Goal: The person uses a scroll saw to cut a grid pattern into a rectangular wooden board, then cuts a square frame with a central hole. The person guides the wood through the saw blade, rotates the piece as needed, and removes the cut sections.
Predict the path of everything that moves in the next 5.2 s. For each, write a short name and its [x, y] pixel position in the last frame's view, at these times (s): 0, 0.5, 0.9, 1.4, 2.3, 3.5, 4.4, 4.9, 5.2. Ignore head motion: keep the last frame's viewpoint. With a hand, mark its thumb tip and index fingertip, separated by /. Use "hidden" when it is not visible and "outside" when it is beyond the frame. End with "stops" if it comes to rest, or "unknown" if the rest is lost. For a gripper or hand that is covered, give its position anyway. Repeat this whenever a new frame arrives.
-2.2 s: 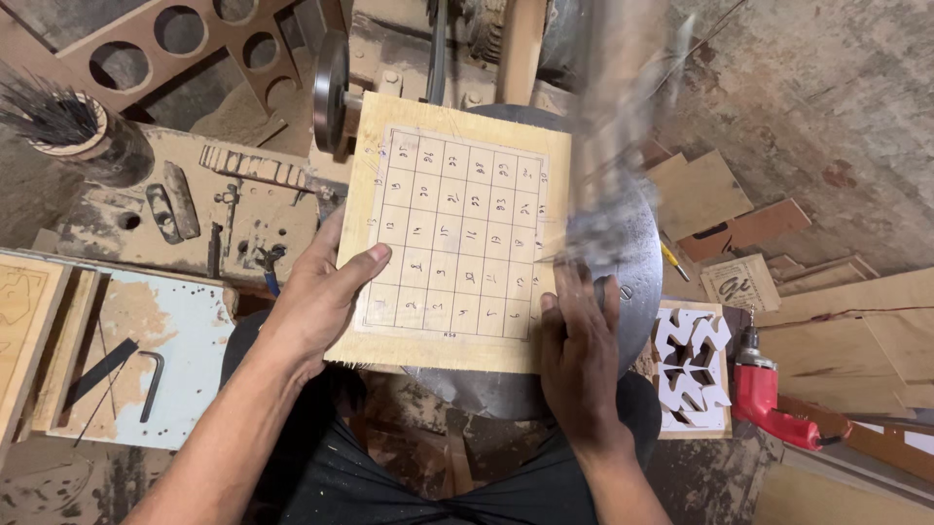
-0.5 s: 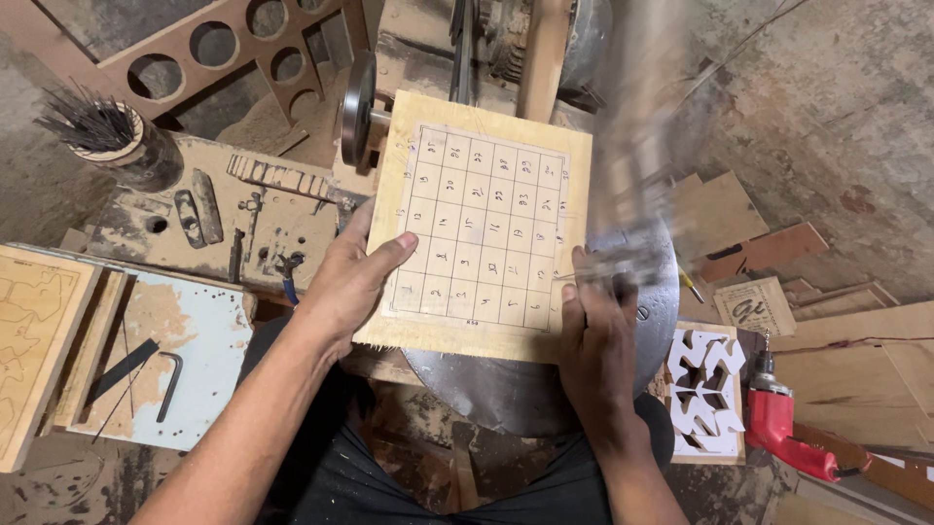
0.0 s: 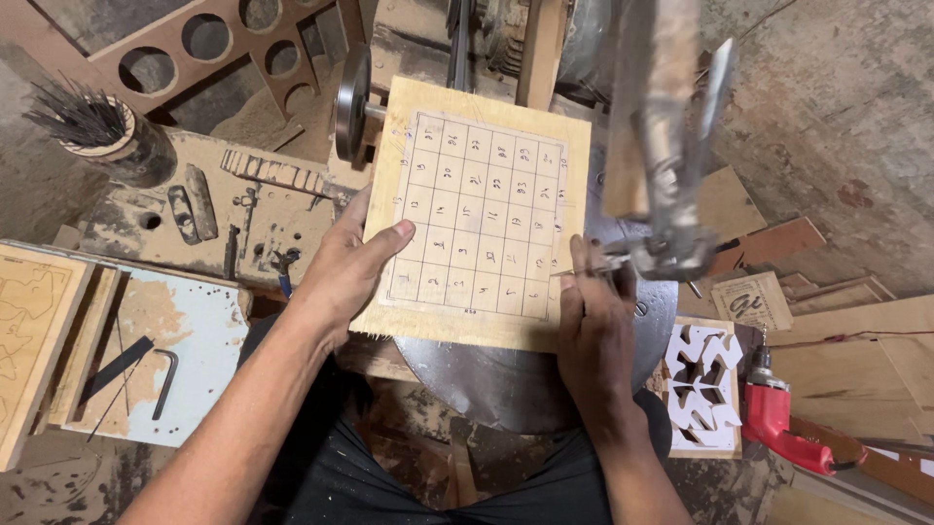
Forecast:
wooden board with numbered grid: [473, 216] [474, 210] [475, 205] [474, 203] [477, 192] [452, 227] [430, 342] stops
left hand: [411, 230]/[385, 180] [411, 222]/[390, 171] [413, 218]/[389, 170] [412, 210]/[402, 171] [413, 200]/[401, 161] [373, 173]/[341, 100] [319, 333]/[333, 320] [327, 334]/[332, 322] [327, 335]/[334, 320]
right hand: [577, 282]/[581, 248] [579, 284]/[567, 271] [574, 270]/[579, 240] [570, 276]/[579, 239] [584, 254]/[589, 230] [561, 310]/[569, 268] [556, 305]/[565, 264] [551, 313]/[552, 309] [551, 297]/[553, 308]

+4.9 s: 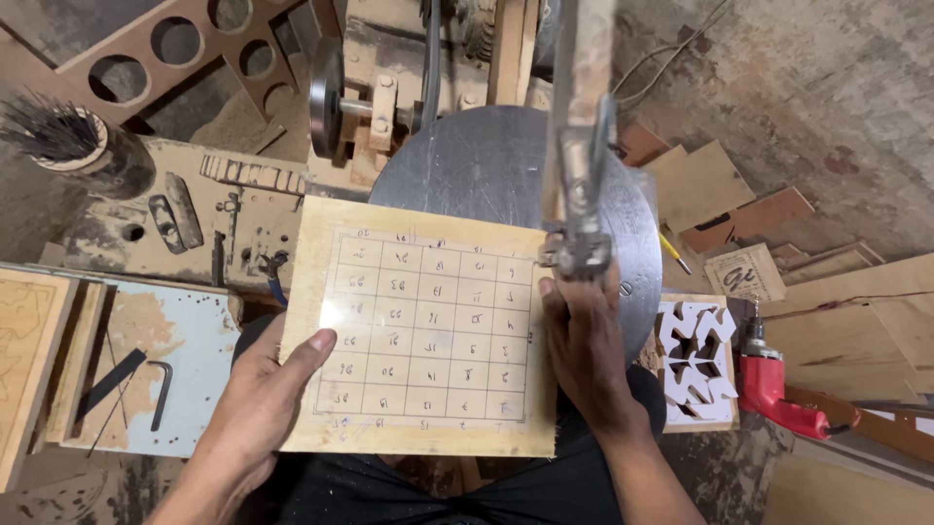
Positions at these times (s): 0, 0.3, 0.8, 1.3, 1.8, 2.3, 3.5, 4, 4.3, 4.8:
wooden board with numbered grid: [428, 328] [430, 330] [432, 320] [434, 312] [432, 303] [436, 297] [439, 276] [439, 267] [441, 263] [439, 273]
left hand: [329, 331]/[334, 320] [329, 332]/[335, 318] [331, 324]/[340, 305] [336, 312]/[339, 297] [334, 308]/[339, 289] [341, 297]/[336, 280] [343, 277]/[352, 261] [343, 273]/[346, 256] [344, 264]/[359, 254] [346, 274]/[345, 258]
right hand: [547, 295]/[548, 292] [547, 280]/[550, 291] [551, 274]/[557, 290] [557, 269]/[552, 275] [559, 260]/[560, 225] [556, 252]/[554, 212] [561, 239]/[577, 205] [555, 224]/[562, 181] [569, 221]/[584, 192] [559, 274]/[569, 257]

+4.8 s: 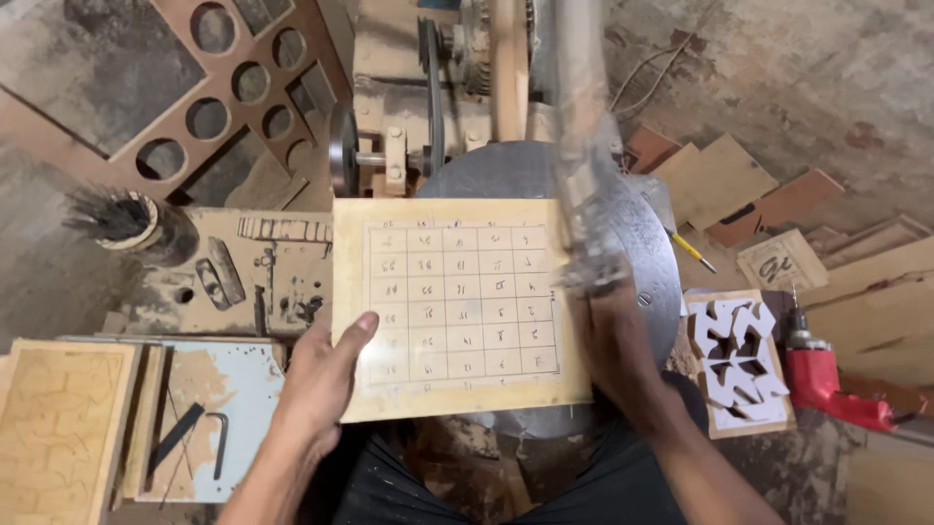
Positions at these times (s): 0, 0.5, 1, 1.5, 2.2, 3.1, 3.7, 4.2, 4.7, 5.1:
wooden board with numbered grid: [460, 305] [458, 292] [456, 284] [455, 275] [457, 262] [457, 253] [454, 247] [455, 237] stops
left hand: [373, 316]/[371, 300] [375, 302]/[380, 289] [370, 295]/[380, 282] [366, 288]/[374, 273] [372, 276]/[377, 254] [368, 270]/[376, 259] [367, 263]/[373, 244] [371, 252]/[373, 235] stops
right hand: [578, 293]/[587, 274] [569, 314]/[569, 297] [567, 315]/[571, 280] [568, 309]/[573, 307] [577, 294]/[569, 261] [572, 283]/[572, 248] [572, 277]/[569, 240] [568, 263]/[568, 222] [572, 257]/[569, 217] [571, 255]/[564, 223]

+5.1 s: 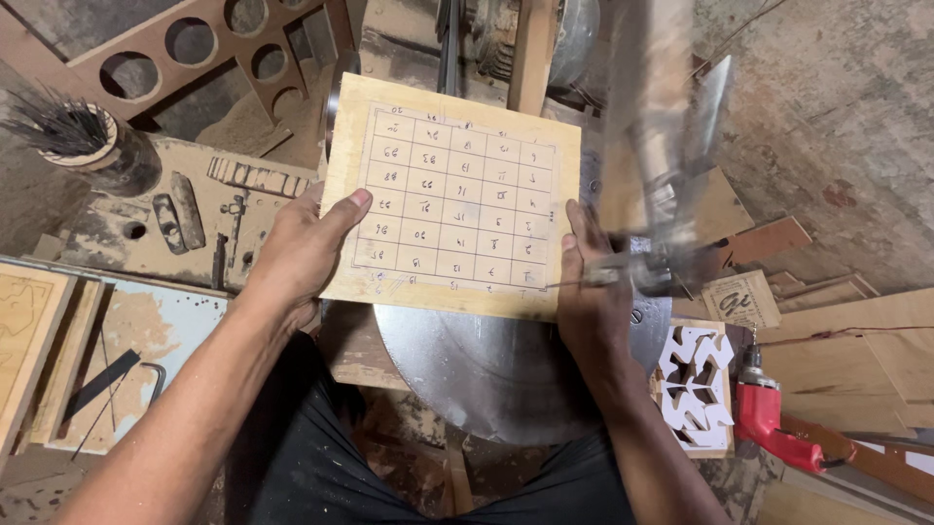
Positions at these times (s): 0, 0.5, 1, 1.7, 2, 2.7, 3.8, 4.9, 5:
wooden board with numbered grid: [455, 197] [452, 205] [431, 266] [444, 371] [443, 365] [447, 355] [447, 339] [452, 323] [452, 320]
left hand: [363, 198]/[365, 189] [369, 211]/[348, 179] [367, 211]/[347, 172] [351, 382]/[363, 370] [351, 377]/[366, 369] [360, 367]/[371, 355] [363, 350]/[372, 336] [366, 335]/[383, 328] [367, 333]/[380, 327]
right hand: [572, 241]/[571, 207] [548, 302]/[569, 266] [557, 302]/[553, 281] [553, 318]/[564, 299] [556, 310]/[555, 306] [559, 300]/[561, 305] [563, 281]/[570, 241] [563, 260]/[569, 222] [562, 268]/[584, 226]

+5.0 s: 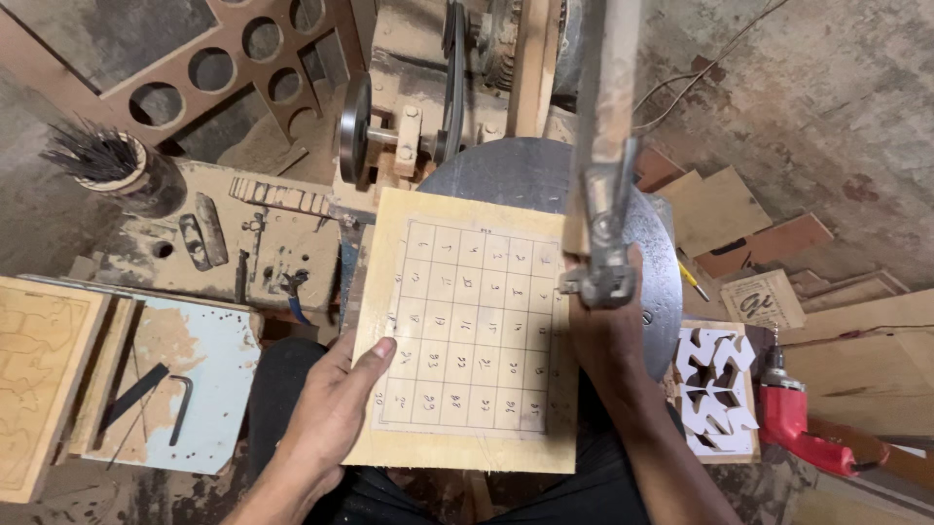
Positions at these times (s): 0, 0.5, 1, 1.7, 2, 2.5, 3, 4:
wooden board with numbered grid: [470, 327] [467, 317] [471, 310] [471, 303] [472, 297] [470, 294] [473, 289] [467, 283]
left hand: [389, 339]/[400, 334] [389, 328]/[397, 323] [388, 325]/[398, 312] [393, 315]/[400, 305] [395, 309]/[398, 297] [395, 314]/[401, 299] [392, 309]/[398, 288] [392, 296]/[397, 275]
right hand: [576, 275]/[597, 234] [586, 257]/[567, 242] [575, 249]/[574, 212] [589, 237]/[602, 206] [583, 231]/[598, 195] [584, 279]/[599, 235] [562, 363]/[576, 314] [561, 357]/[578, 308]

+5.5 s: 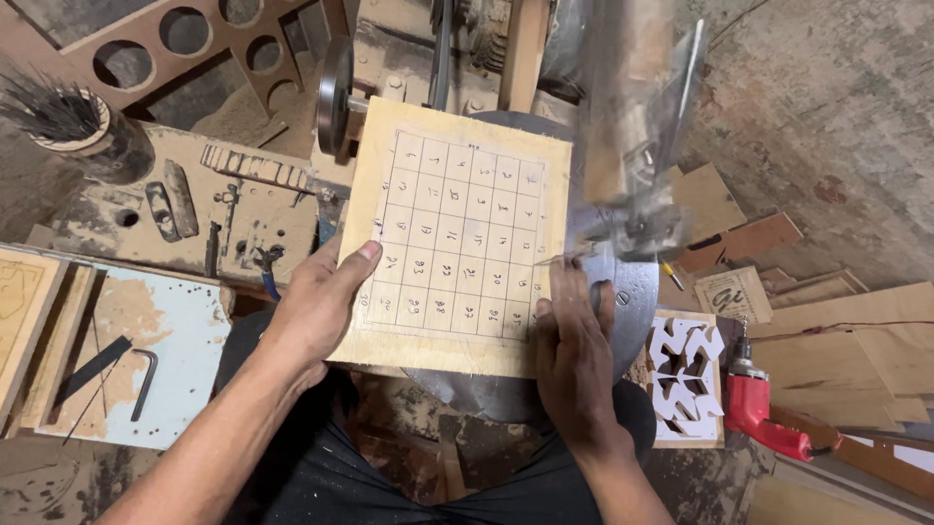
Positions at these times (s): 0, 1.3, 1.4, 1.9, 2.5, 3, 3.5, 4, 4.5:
wooden board with numbered grid: [454, 238] [452, 222] [453, 220] [453, 215] [456, 209] [455, 204] [458, 200] [458, 198] [462, 193]
left hand: [373, 247]/[384, 234] [374, 231]/[389, 224] [375, 228]/[388, 218] [377, 225]/[385, 214] [377, 217]/[390, 214] [378, 211]/[391, 205] [381, 209]/[393, 204] [383, 202]/[398, 201] [384, 199]/[394, 194]
right hand: [541, 312]/[551, 282] [541, 303]/[548, 283] [541, 300]/[546, 297] [547, 298]/[549, 293] [552, 283]/[544, 287] [553, 278]/[559, 239] [552, 271]/[564, 235] [548, 270]/[565, 235] [560, 263]/[563, 251]

